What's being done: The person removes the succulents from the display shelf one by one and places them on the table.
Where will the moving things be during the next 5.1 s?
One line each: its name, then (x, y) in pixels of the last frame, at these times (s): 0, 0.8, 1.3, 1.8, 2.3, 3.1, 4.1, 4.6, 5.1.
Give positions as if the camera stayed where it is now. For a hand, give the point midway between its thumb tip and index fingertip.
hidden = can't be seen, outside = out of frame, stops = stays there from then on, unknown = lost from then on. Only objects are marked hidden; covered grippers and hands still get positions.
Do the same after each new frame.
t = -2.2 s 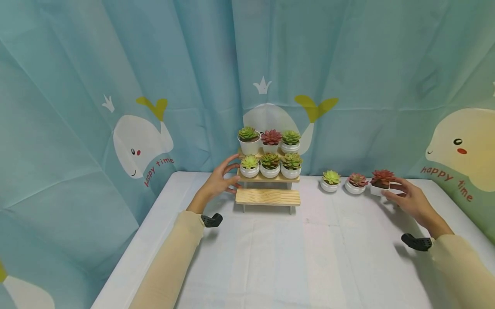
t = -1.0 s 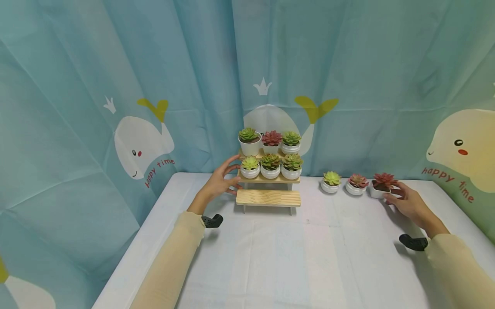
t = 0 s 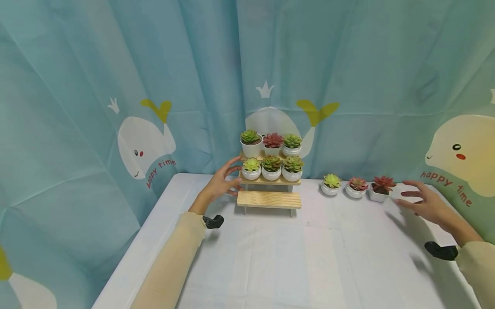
right hand: (400, 192) (401, 180) (397, 169) (381, 164) (356, 163) (319, 164) (296, 169) stops

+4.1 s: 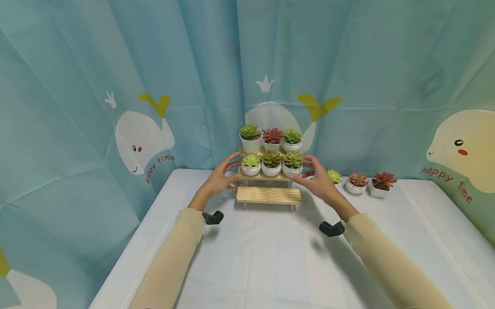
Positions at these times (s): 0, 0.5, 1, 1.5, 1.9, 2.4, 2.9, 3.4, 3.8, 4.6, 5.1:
green succulent in round white pot: (292, 164) (292, 164) (292, 164) (293, 165) (297, 166) (309, 168) (320, 173) (333, 182) (337, 191) (338, 199) (337, 200)
right hand: (296, 165) (295, 164) (295, 165) (295, 165) (300, 166) (312, 169) (323, 174) (335, 183) (341, 190) (340, 200) (339, 201)

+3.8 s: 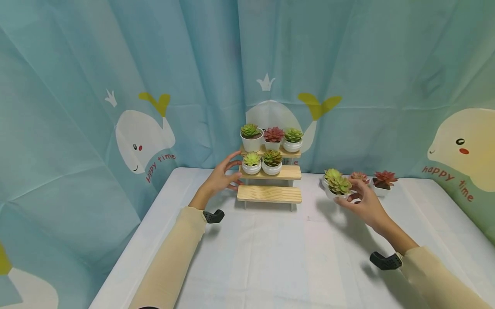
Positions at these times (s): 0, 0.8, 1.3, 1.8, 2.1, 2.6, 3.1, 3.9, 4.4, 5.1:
green succulent in round white pot: (338, 190) (338, 198) stops
right hand: (341, 189) (340, 199) (340, 200) (341, 200) (341, 201) (342, 199) (349, 194) (343, 179) (334, 173) (325, 168)

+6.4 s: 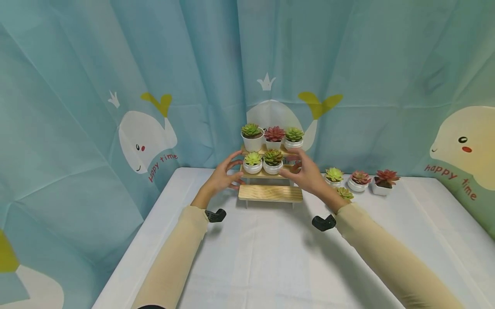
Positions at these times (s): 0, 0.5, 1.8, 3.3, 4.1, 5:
red-tipped green succulent in round white pot: (273, 162) (273, 162) (273, 162) (282, 161) (297, 164) (341, 164)
right hand: (283, 161) (276, 163) (275, 162) (284, 163) (300, 165) (345, 166)

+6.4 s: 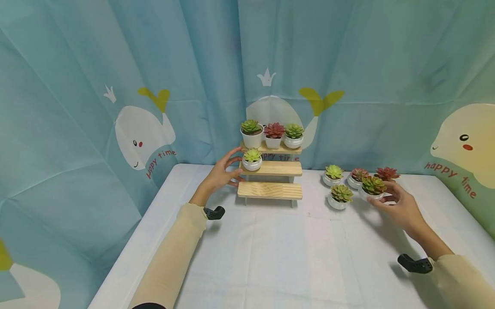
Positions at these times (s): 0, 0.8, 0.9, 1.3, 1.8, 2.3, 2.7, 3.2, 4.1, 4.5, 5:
red-tipped green succulent in round white pot: (372, 189) (367, 197) (367, 196) (368, 198) stops
right hand: (375, 191) (371, 197) (370, 198) (372, 199) (371, 199) (371, 199) (372, 198) (379, 194) (395, 170) (396, 165) (395, 164)

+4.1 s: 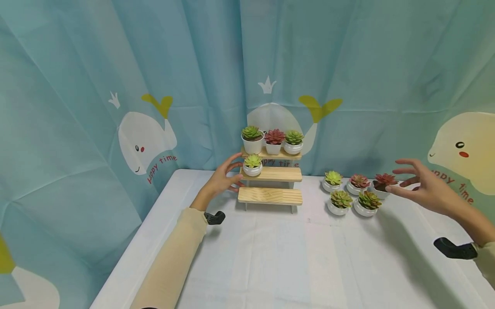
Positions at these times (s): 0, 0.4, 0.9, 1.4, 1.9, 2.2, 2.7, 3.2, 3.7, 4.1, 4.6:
right hand: (393, 175) (394, 171) (392, 169) (381, 166) (364, 160) (353, 159) (334, 158) (318, 160) (305, 162) (296, 163) (280, 163)

